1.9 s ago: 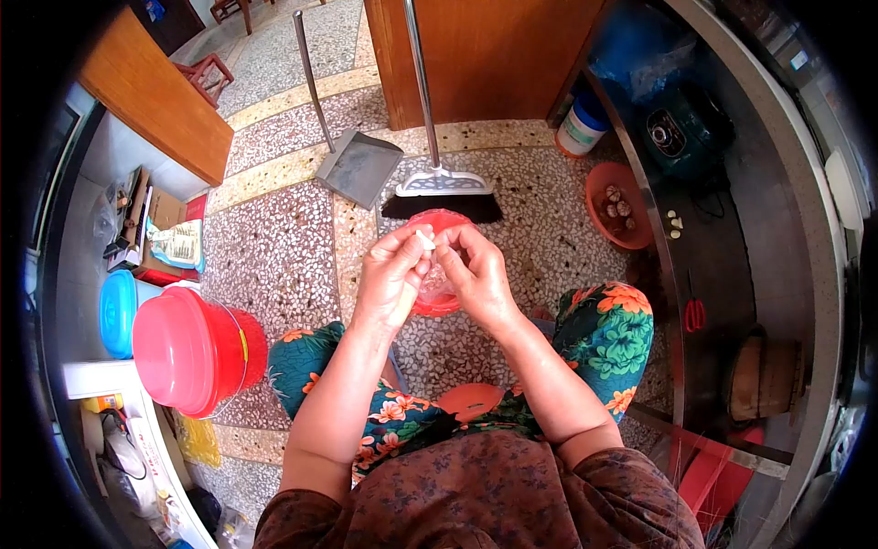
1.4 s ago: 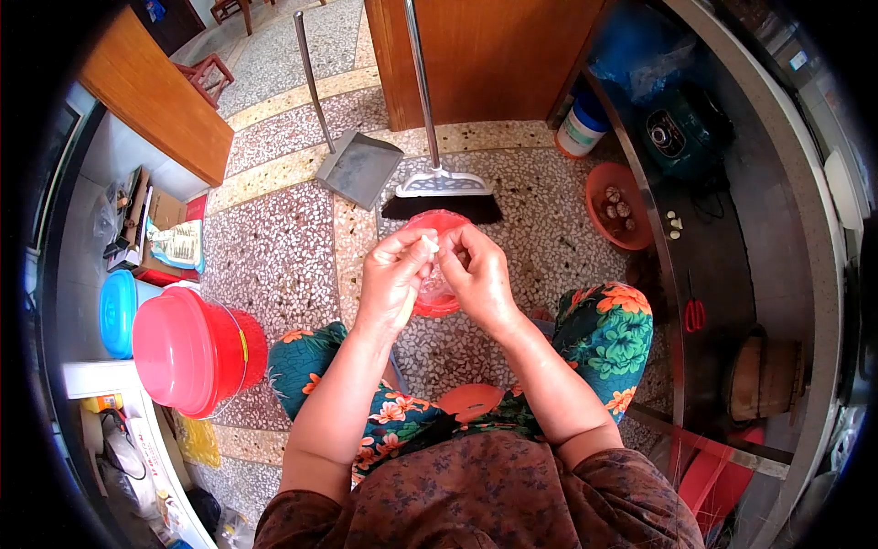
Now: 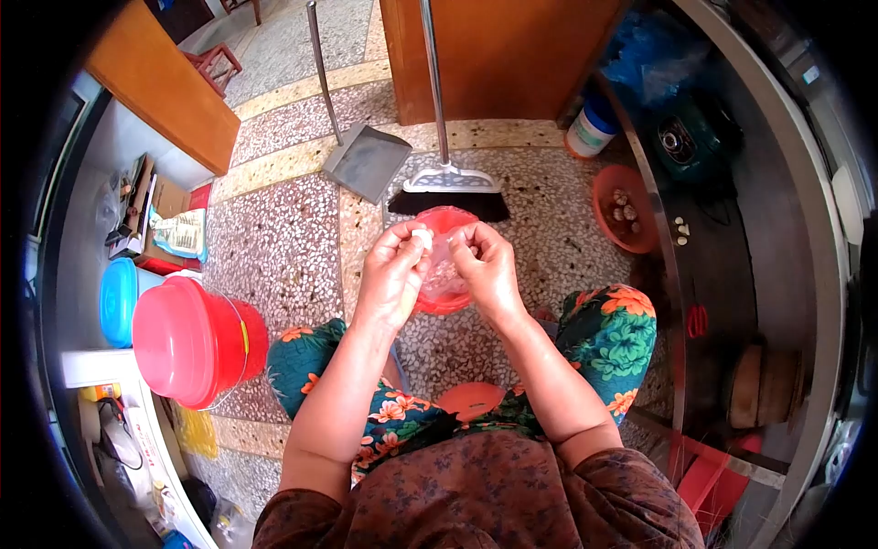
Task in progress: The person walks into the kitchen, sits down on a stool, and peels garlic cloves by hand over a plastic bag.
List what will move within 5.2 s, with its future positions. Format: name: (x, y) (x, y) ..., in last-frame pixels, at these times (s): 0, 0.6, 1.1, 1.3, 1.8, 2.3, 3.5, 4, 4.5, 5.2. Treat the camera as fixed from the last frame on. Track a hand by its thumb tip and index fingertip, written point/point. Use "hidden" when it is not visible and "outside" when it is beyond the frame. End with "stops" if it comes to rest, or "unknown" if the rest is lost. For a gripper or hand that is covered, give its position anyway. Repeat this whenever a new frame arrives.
garlic clove: (424, 239) (392, 227) (389, 226) (392, 227) (410, 230) (419, 233) stops
left hand: (417, 236)/(419, 226) (388, 229)/(391, 218) (384, 225)/(387, 214) (385, 226)/(388, 215) (402, 229)/(405, 216) (417, 233)/(418, 222) (421, 235)/(423, 223) (410, 229)/(414, 214) (407, 226)/(412, 218) (424, 236)/(426, 223)
right hand: (451, 242)/(455, 248) (430, 263)/(435, 249) (435, 262)/(439, 259) (440, 249)/(442, 249) (423, 242)/(430, 240) (436, 236)/(442, 238) (441, 229)/(441, 234) (444, 226)/(441, 230) (442, 228)/(440, 243) (435, 231)/(439, 239)

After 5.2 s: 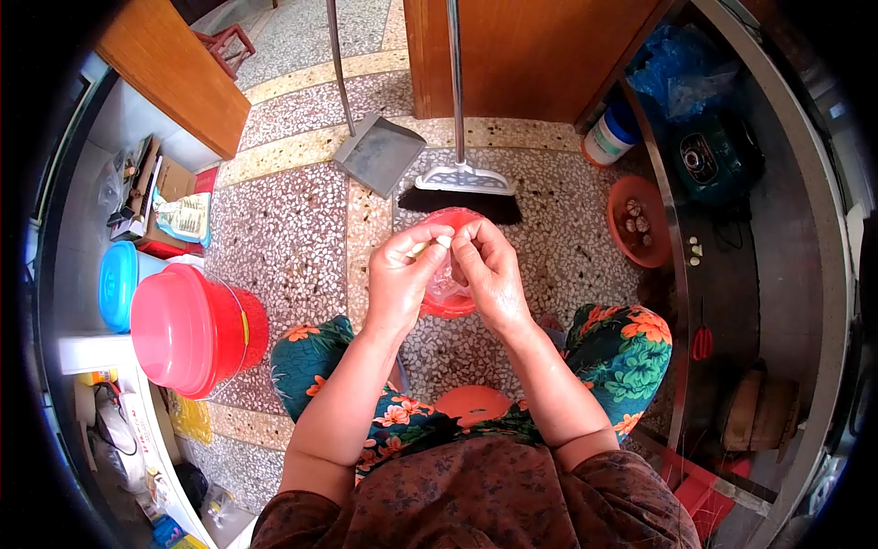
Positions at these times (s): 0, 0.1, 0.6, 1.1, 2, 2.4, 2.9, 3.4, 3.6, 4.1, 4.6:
garlic clove: (443, 242) (444, 241) (444, 244) (444, 241) (431, 231) (426, 235) (423, 239) (419, 245) (421, 245) (441, 251) (455, 252)
left hand: (443, 245)/(446, 232) (445, 245)/(448, 232) (443, 249)/(446, 239) (443, 249)/(442, 232) (427, 235)/(433, 217) (416, 235)/(427, 219) (416, 239)/(423, 228) (411, 241)/(416, 232) (413, 240)/(418, 234) (436, 246)/(437, 240) (454, 252)/(450, 245)
right hand: (454, 241)/(458, 250) (456, 241)/(458, 251) (450, 244)/(458, 250) (456, 240)/(460, 248) (458, 237)/(458, 245) (459, 254)/(461, 256) (461, 256)/(465, 255) (464, 262)/(468, 257) (461, 257)/(465, 255) (468, 237)/(463, 261) (466, 242)/(463, 263)

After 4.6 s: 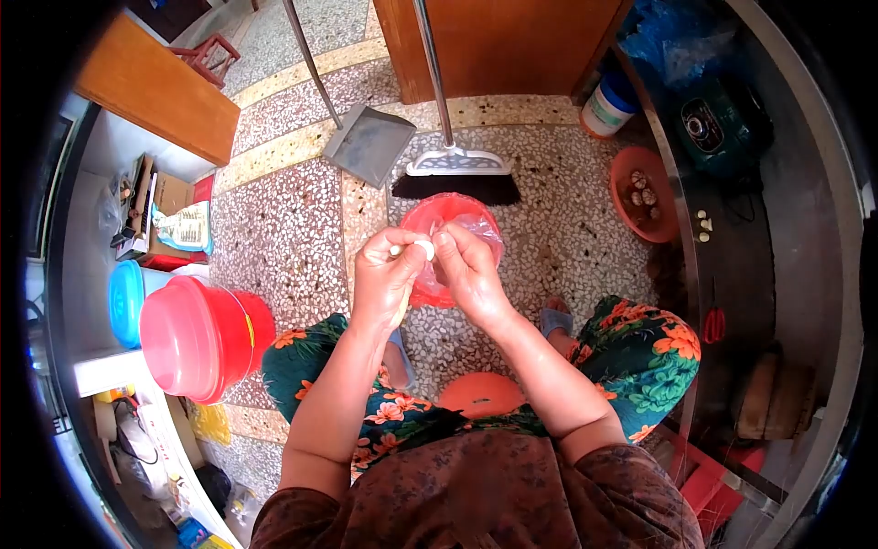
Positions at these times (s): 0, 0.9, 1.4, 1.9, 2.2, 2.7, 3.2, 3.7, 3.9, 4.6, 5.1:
garlic clove: (425, 248) (424, 246) (421, 238) (424, 232) (433, 237) (453, 280) (447, 246) (430, 238) (441, 244) (446, 238) (440, 236)
left hand: (423, 249)/(419, 241) (420, 247)/(419, 236) (409, 234)/(421, 227) (413, 234)/(416, 221) (423, 243)/(425, 228) (439, 272)/(441, 265) (442, 239)/(451, 225) (423, 226)/(433, 212) (430, 227)/(442, 215) (438, 225)/(449, 212) (438, 224)/(437, 213)
right hand: (435, 237)/(436, 259) (435, 236)/(437, 260) (430, 240)/(442, 245) (434, 239)/(444, 238) (442, 242)/(446, 238) (466, 275)/(473, 276) (453, 238)/(455, 241) (435, 246)/(443, 235) (447, 232)/(450, 230) (455, 225)/(457, 225) (449, 248)/(451, 231)

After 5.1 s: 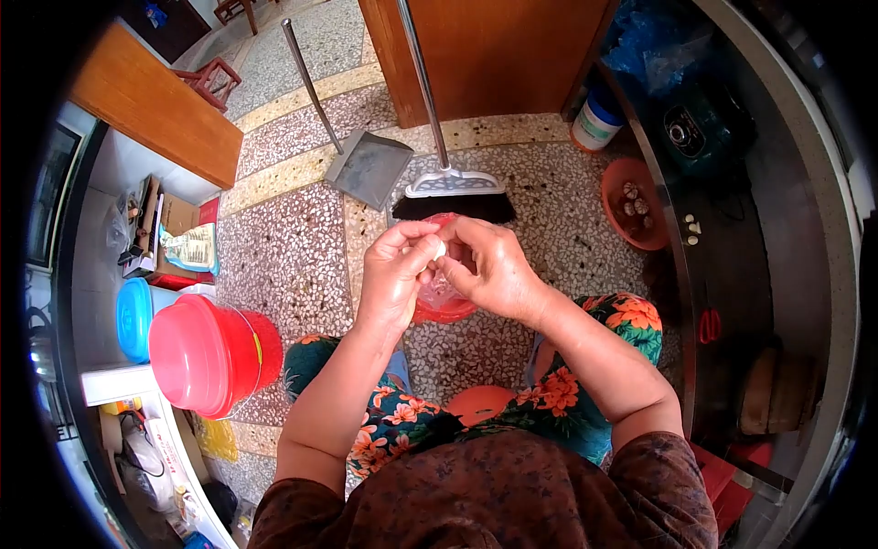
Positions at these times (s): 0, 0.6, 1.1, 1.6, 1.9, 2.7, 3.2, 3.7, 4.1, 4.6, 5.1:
garlic clove: (438, 250) (440, 252) (430, 243) (435, 245) (436, 245) (440, 248) (440, 253) (437, 256) (415, 246) (375, 238) (371, 242)
left hand: (435, 239)/(434, 229) (435, 240)/(434, 234) (423, 229)/(423, 227) (431, 236)/(431, 230) (432, 236)/(433, 230) (428, 237)/(441, 232) (432, 244)/(433, 239) (429, 245)/(432, 234) (407, 235)/(414, 223) (363, 233)/(368, 226) (359, 235)/(365, 227)
right hand: (446, 259)/(447, 245) (451, 258)/(449, 247) (451, 255)/(455, 242) (448, 250)/(457, 244) (450, 248)/(457, 242) (455, 241)/(463, 240) (457, 237)/(461, 238) (458, 238)/(465, 237) (454, 237)/(458, 239) (451, 260)/(451, 257) (454, 262)/(450, 258)

